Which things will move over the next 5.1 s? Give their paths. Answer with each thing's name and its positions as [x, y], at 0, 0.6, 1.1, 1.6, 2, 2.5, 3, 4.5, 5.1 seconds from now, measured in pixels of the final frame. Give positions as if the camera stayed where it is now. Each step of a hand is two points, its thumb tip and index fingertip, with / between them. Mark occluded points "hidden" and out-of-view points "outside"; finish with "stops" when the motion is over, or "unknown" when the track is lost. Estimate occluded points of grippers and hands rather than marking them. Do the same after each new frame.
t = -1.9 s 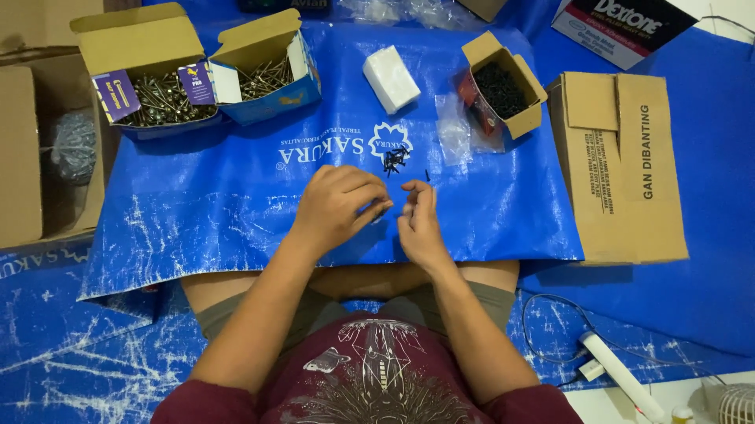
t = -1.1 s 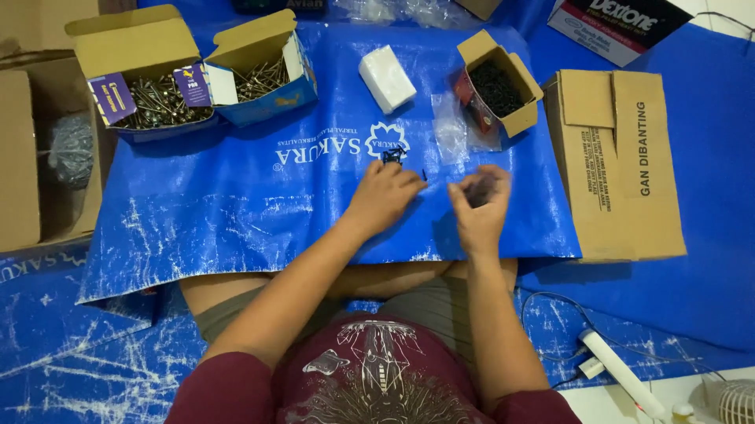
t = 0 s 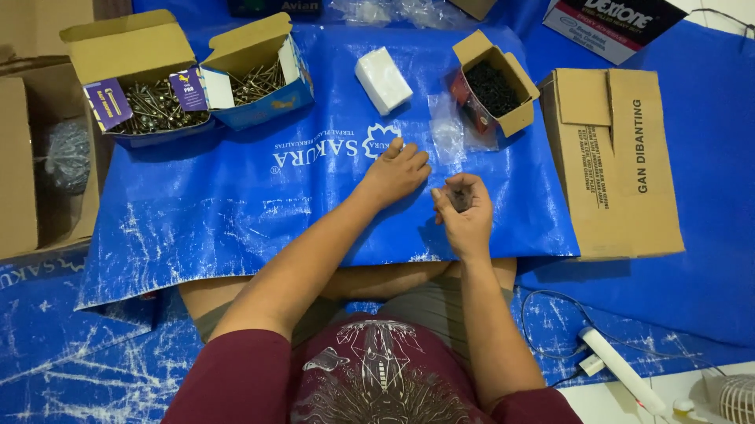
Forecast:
small clear plastic bag of black screws: [460, 199] [442, 205] [433, 204] [435, 204] [441, 202] [444, 200] [445, 208] [442, 208] [432, 207]
left hand: [424, 163]/[421, 169] [410, 146]/[417, 139] [435, 182]/[448, 180] [435, 183]/[445, 175] [388, 175]/[399, 154] [383, 174]/[377, 155] [375, 160]/[369, 158] [364, 155]/[369, 153] [379, 158]/[386, 146]
right hand: [435, 189]/[449, 182] [419, 195]/[427, 192] [405, 200]/[418, 198] [407, 195]/[416, 193] [417, 192]/[429, 191] [428, 189]/[434, 183] [415, 199]/[433, 193] [409, 201]/[430, 192] [407, 201]/[417, 193]

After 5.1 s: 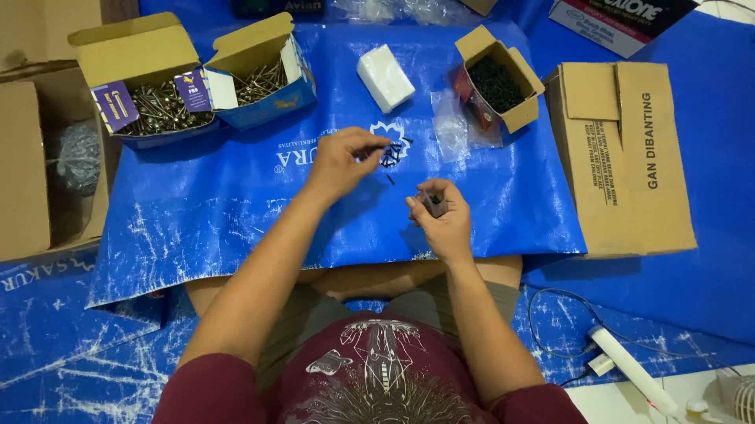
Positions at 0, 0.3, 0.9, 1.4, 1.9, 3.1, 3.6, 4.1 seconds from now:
small clear plastic bag of black screws: [434, 204] [433, 203] [433, 204] [431, 205] [431, 207] [430, 216] [429, 214] [475, 192]
left hand: [381, 155]/[387, 143] [412, 178]/[425, 175] [420, 185]/[441, 177] [421, 188]/[444, 184] [416, 187]/[438, 186] [422, 215]/[421, 208] [434, 199]/[434, 193] [389, 159]/[398, 149]
right hand: [409, 198]/[419, 190] [407, 197]/[417, 190] [405, 196]/[412, 187] [406, 200]/[412, 192] [405, 201]/[412, 191] [403, 216]/[406, 201] [414, 200]/[422, 185] [453, 177]/[476, 172]

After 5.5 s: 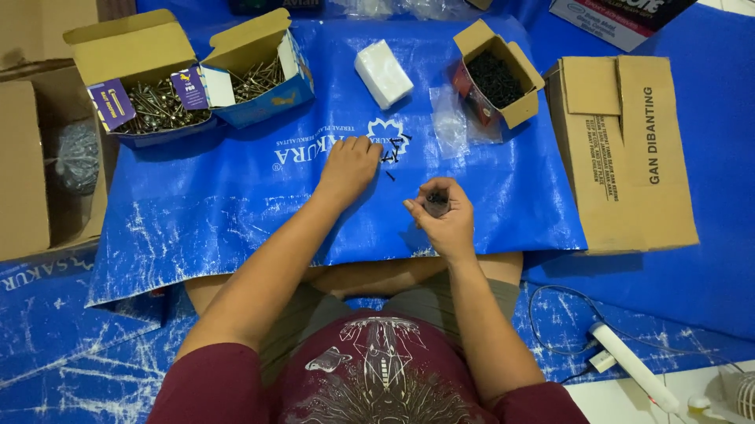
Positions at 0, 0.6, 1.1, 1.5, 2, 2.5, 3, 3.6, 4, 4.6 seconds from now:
small clear plastic bag of black screws: [436, 204] [432, 203] [431, 204] [433, 206] [433, 208] [396, 222] [380, 219] [356, 218] [353, 236] [358, 241]
left hand: [371, 151]/[374, 148] [400, 154]/[409, 144] [432, 186]/[449, 174] [435, 190]/[447, 183] [436, 193]/[446, 169] [401, 215]/[395, 215] [396, 229]/[399, 204] [380, 221]/[372, 199] [379, 265]/[384, 217] [394, 269]/[388, 234]
right hand: [408, 200]/[423, 191] [406, 201]/[419, 191] [402, 204]/[411, 200] [405, 203]/[414, 198] [409, 200]/[415, 197] [378, 232]/[383, 199] [369, 234]/[377, 203] [370, 227]/[357, 204] [356, 239]/[353, 238] [352, 252]/[363, 246]

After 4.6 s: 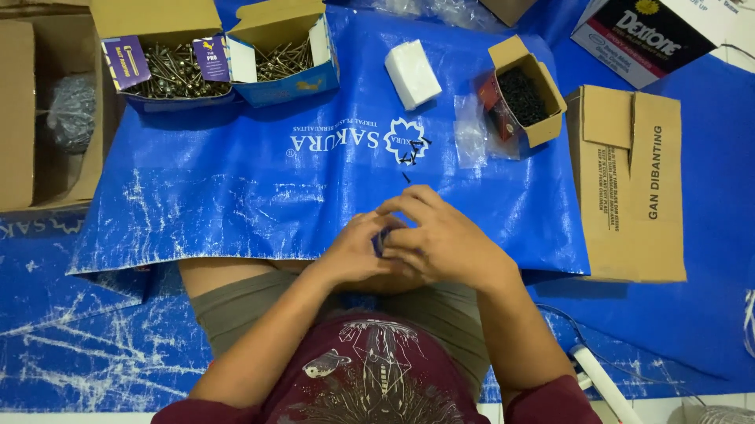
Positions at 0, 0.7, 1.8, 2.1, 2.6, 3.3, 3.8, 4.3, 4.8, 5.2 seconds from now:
small clear plastic bag of black screws: [380, 240] [369, 224] [361, 218] [364, 218] [363, 218] [378, 206] [379, 201] [380, 202] [380, 204] [384, 216]
left hand: [408, 272]/[405, 236] [396, 236]/[388, 212] [388, 225]/[380, 208] [393, 225]/[382, 207] [392, 225]/[382, 209] [401, 213]/[393, 193] [403, 206]/[394, 188] [404, 208]/[397, 191] [405, 214]/[394, 185] [404, 230]/[404, 209]
right hand: [381, 251]/[392, 247] [424, 165]/[427, 125] [407, 177]/[404, 155] [410, 170]/[404, 161] [416, 162]/[414, 155] [404, 184]/[413, 174] [403, 185]/[413, 177] [396, 189]/[406, 182] [386, 207]/[394, 193] [391, 207]/[396, 208]

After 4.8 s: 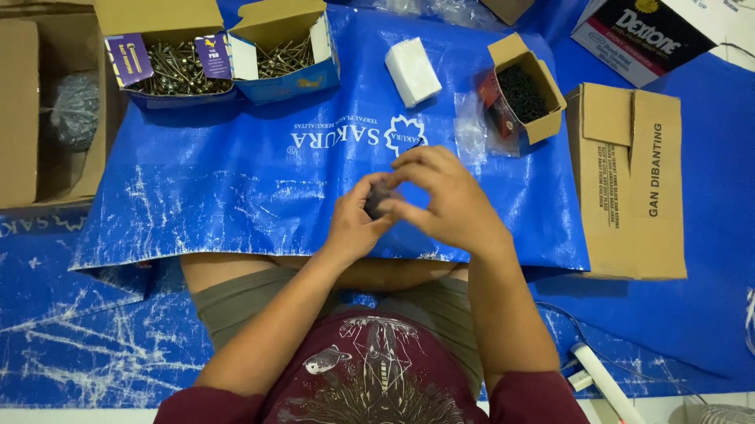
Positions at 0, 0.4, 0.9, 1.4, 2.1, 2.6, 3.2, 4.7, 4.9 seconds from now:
small clear plastic bag of black screws: [379, 200] [382, 213] [376, 207] [370, 193] [378, 206] [395, 149] [388, 164] [330, 218] [341, 217]
small pile of black screws: [416, 143] [416, 143] [416, 143] [416, 143] [416, 143] [416, 143] [416, 143] [416, 143] [405, 154]
left hand: [403, 210]/[392, 182] [403, 227]/[402, 205] [396, 215]/[397, 199] [404, 195]/[395, 182] [412, 212]/[405, 203] [423, 163]/[414, 136] [417, 178]/[407, 159] [355, 222]/[345, 208] [368, 221]/[359, 207]
right hand: [385, 203]/[391, 188] [389, 202]/[394, 203] [443, 138]/[428, 128] [409, 178]/[394, 168] [399, 187]/[376, 185] outside/[218, 380] outside/[210, 421] [420, 163]/[401, 138] [417, 151]/[402, 148]

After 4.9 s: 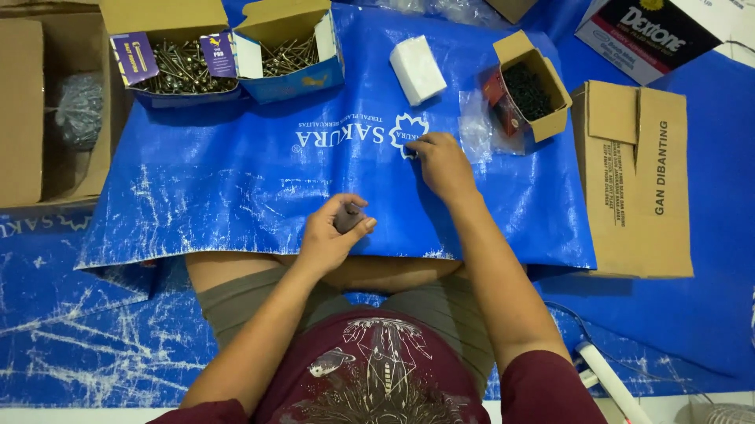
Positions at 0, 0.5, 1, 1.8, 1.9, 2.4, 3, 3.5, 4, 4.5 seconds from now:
small clear plastic bag of black screws: [347, 217] [360, 211] [364, 211] [364, 209] [366, 208] [373, 194] [381, 183] [381, 183] [373, 184] [365, 187]
left hand: [374, 220]/[365, 207] [390, 216]/[377, 195] [394, 220]/[382, 204] [392, 217]/[382, 203] [394, 216]/[383, 201] [399, 200]/[387, 182] [410, 186]/[396, 169] [409, 187]/[395, 170] [406, 188]/[390, 171] [395, 190]/[380, 180]
right hand: [422, 152]/[408, 148] [416, 164]/[407, 153] [420, 160]/[414, 152] [422, 159]/[411, 157] [421, 159]/[411, 157] [421, 150]/[428, 138] [405, 172]/[409, 156] [399, 172]/[404, 159] [420, 152]/[423, 138] [421, 160]/[422, 151]

